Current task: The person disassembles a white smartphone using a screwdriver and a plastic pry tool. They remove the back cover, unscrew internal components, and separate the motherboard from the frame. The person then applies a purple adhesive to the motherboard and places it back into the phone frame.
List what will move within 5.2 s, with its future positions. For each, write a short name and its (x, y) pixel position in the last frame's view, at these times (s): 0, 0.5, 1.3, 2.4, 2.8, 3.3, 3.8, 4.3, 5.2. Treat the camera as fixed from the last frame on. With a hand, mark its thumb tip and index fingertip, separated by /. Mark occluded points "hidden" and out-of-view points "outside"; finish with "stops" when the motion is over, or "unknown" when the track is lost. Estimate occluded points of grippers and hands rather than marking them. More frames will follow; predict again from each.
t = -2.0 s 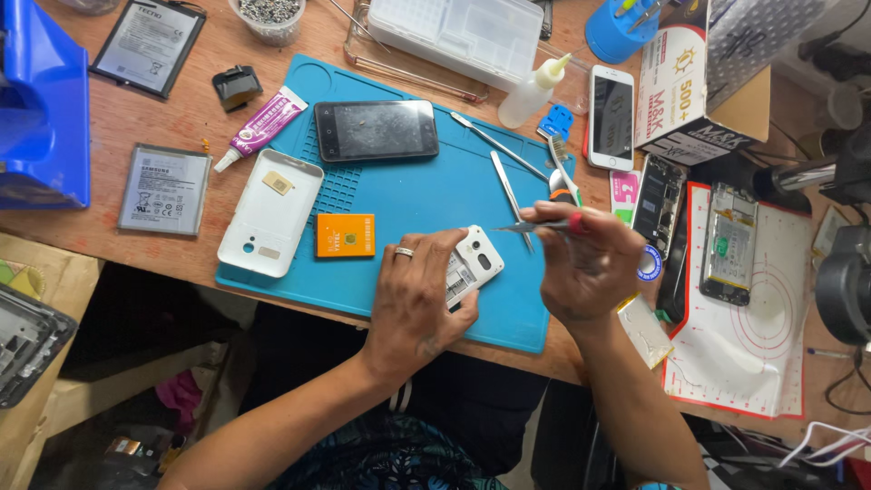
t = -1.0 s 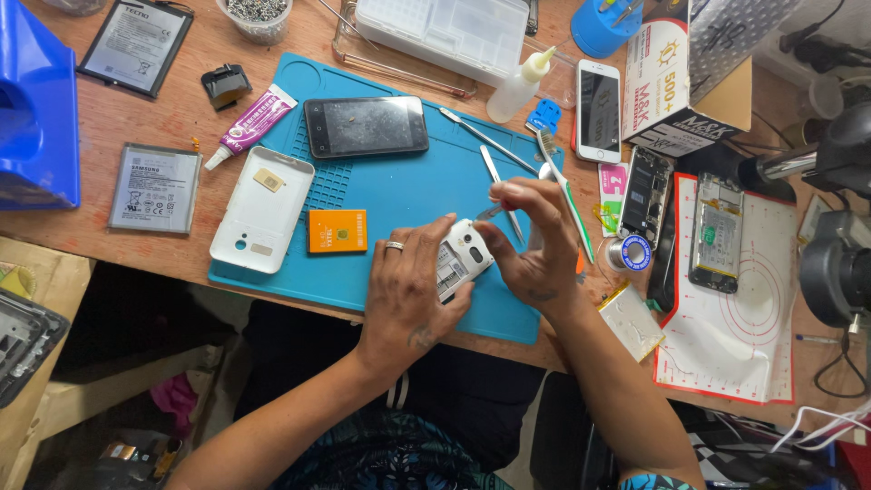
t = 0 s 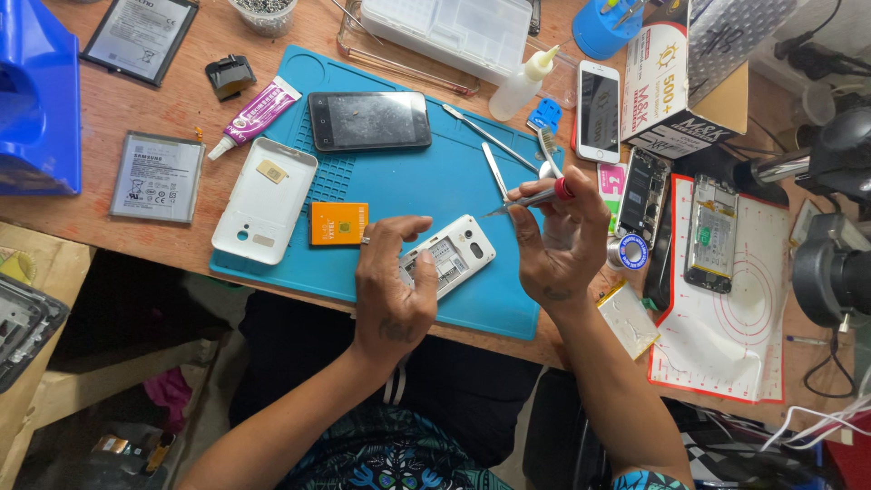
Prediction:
white smartphone body without back cover: (445, 259) (445, 259) (445, 259) (431, 260) (431, 260) (431, 260) (435, 258) (456, 243) (461, 231)
precision screwdriver with red cap: (533, 197) (513, 196) (512, 196) (531, 197) (532, 189) (477, 193) (508, 199) (516, 178) (516, 178)
left hand: (422, 257)/(424, 226) (428, 254)/(428, 231) (426, 254)/(428, 231) (362, 313)/(362, 317) (198, 284)/(174, 280) (393, 348)/(382, 313) (439, 301)/(408, 221) (447, 271)/(409, 190) (440, 222)/(447, 199)
right hand: (514, 213)/(568, 173) (495, 210)/(538, 170) (494, 212)/(536, 171) (522, 203)/(584, 164) (521, 193)/(586, 159) (482, 211)/(482, 172) (497, 212)/(504, 173) (461, 237)/(455, 215) (473, 229)/(473, 200)

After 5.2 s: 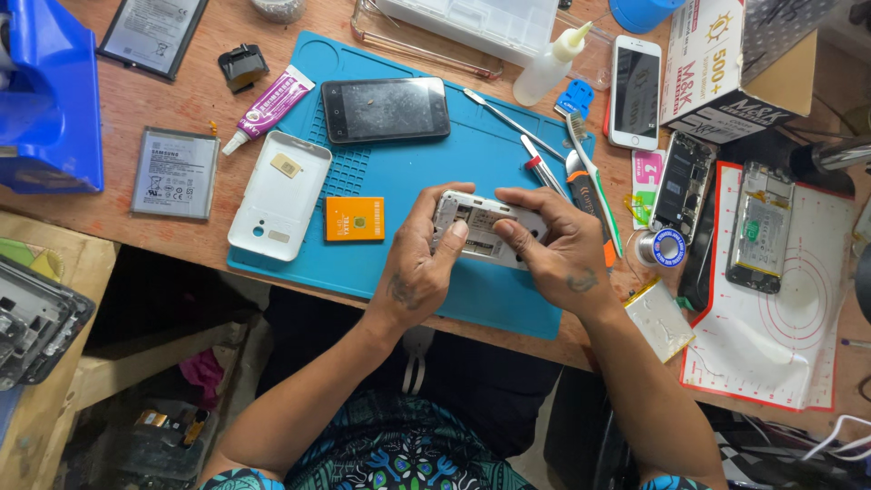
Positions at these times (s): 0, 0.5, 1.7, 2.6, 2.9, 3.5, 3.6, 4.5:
white smartphone body without back cover: (485, 229) (482, 231) (531, 176) (523, 198) (499, 207) (502, 229) (491, 212) (453, 192)
left hand: (462, 220)/(471, 194) (463, 209)/(465, 221) (423, 209)/(427, 174) (449, 214)/(456, 175) (453, 228)/(450, 166) (470, 235)/(493, 231) (479, 242)/(485, 196) (471, 234)/(452, 175)
right hand: (498, 226)/(500, 195) (492, 230)/(491, 202) (537, 191)/(560, 171) (546, 201)/(566, 157) (527, 203)/(540, 160) (533, 219)/(533, 168) (519, 217)/(535, 162) (483, 258)/(487, 229)

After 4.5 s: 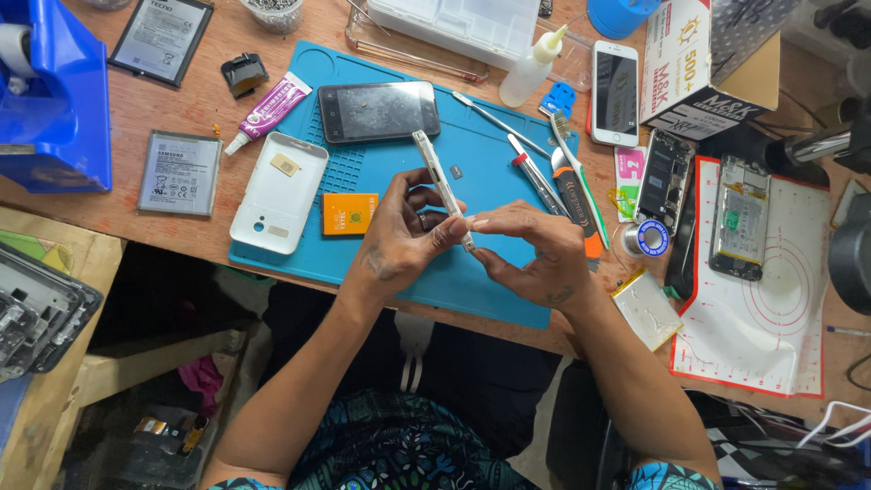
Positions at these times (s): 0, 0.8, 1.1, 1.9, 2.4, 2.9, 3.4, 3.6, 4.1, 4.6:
white smartphone body without back cover: (444, 191) (440, 191) (439, 187) (435, 189) (411, 189) (413, 188) (407, 184) (400, 181) (404, 181) (379, 175)
orange and black pry tool: (576, 201) (576, 201) (576, 201) (576, 201) (576, 201) (571, 204) (571, 190) (498, 236) (491, 243) (471, 234)
green and white toothbrush: (580, 177) (580, 177) (580, 177) (580, 177) (569, 162) (575, 150) (579, 180) stops
left hand: (462, 228)/(443, 177) (472, 223)/(432, 175) (479, 235)/(430, 171) (480, 239)/(430, 166) (462, 232)/(413, 164) (461, 230)/(416, 166) (451, 224)/(414, 166) (446, 220)/(408, 162) (449, 224)/(414, 165) (434, 208)/(386, 158)
right hand: (475, 253)/(476, 223) (471, 247)/(489, 215) (474, 248)/(486, 225) (467, 244)/(480, 220) (587, 180)/(586, 167) (567, 205)/(583, 185) (561, 194)/(567, 176) (504, 248)/(488, 221) (498, 251)/(474, 223) (472, 248)/(456, 210)

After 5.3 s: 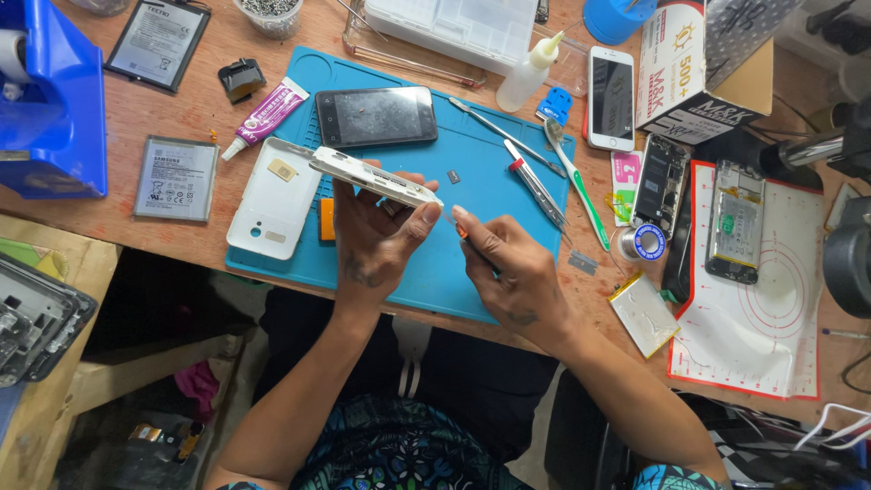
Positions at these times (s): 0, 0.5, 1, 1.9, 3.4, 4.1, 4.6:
white smartphone body without back cover: (377, 178) (380, 185) (374, 202) (386, 208) (438, 206) (416, 196) (378, 203)
orange and black pry tool: (472, 245) (472, 255) (484, 255) (496, 258) (504, 280) (490, 273) (468, 276)
left hand: (434, 210)/(381, 164) (443, 217)/(378, 171) (414, 213)/(385, 182) (427, 222)/(395, 180) (467, 249)/(452, 205) (465, 231)/(420, 198) (439, 218)/(385, 187)
right hand: (463, 253)/(454, 210) (456, 257)/(451, 207) (463, 261)/(450, 213) (481, 268)/(465, 227) (496, 298)/(472, 258) (476, 282)/(464, 242) (451, 271)/(443, 226)

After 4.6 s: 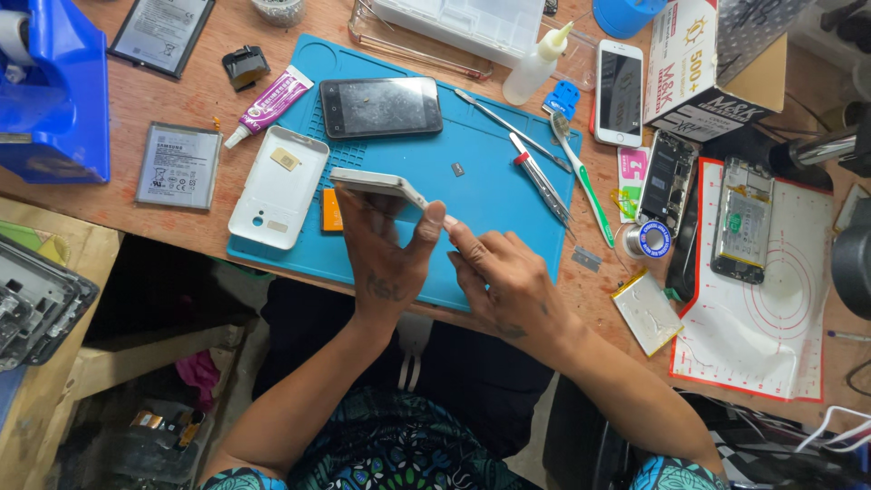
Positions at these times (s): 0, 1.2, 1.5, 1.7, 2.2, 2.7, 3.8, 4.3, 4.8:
white smartphone body without back cover: (378, 191) (414, 190) (420, 191) (421, 192) (432, 200) (443, 199) (451, 203) stops
orange and black pry tool: (470, 265) (471, 244) (471, 240) (494, 253) (497, 253) (501, 253) (509, 238) (516, 256) (503, 233)
left hand: (440, 207)/(386, 175) (469, 226)/(419, 185) (455, 230)/(376, 164) (462, 235)/(377, 161) (473, 258)/(429, 185) (463, 262)/(437, 183) (474, 258)/(440, 190) (478, 249)/(438, 192) (474, 258)/(442, 189)
right hand: (452, 261)/(445, 215) (470, 260)/(462, 213) (471, 247)/(469, 201) (474, 249)/(469, 207) (480, 265)/(472, 218) (484, 273)/(472, 225) (499, 254)/(495, 198) (497, 232)/(499, 189) (492, 249)/(492, 199)

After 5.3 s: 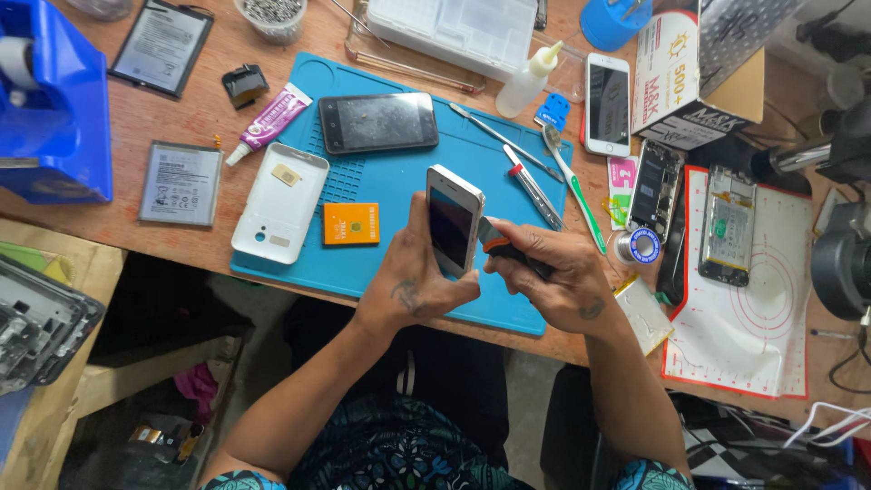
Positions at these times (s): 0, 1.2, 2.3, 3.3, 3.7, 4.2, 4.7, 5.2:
white smartphone body without back cover: (453, 220) (391, 188) (371, 191) (366, 194) (427, 208) (443, 223) (497, 227) (466, 209)
orange and black pry tool: (512, 253) (472, 268) (450, 263) (481, 251) (494, 260) (511, 253) (553, 237) (521, 254)
left hand: (473, 273)/(442, 202) (423, 230)/(413, 170) (407, 227)/(406, 188) (391, 230)/(406, 206) (447, 257)/(455, 205) (458, 275)/(472, 225) (514, 285)/(510, 202) (495, 236)/(450, 172)
right hand: (499, 269)/(493, 222) (459, 278)/(448, 244) (450, 272)/(428, 244) (479, 241)/(460, 211) (447, 274)/(458, 232) (473, 289)/(481, 263) (523, 240)/(525, 229) (513, 260)/(493, 215)

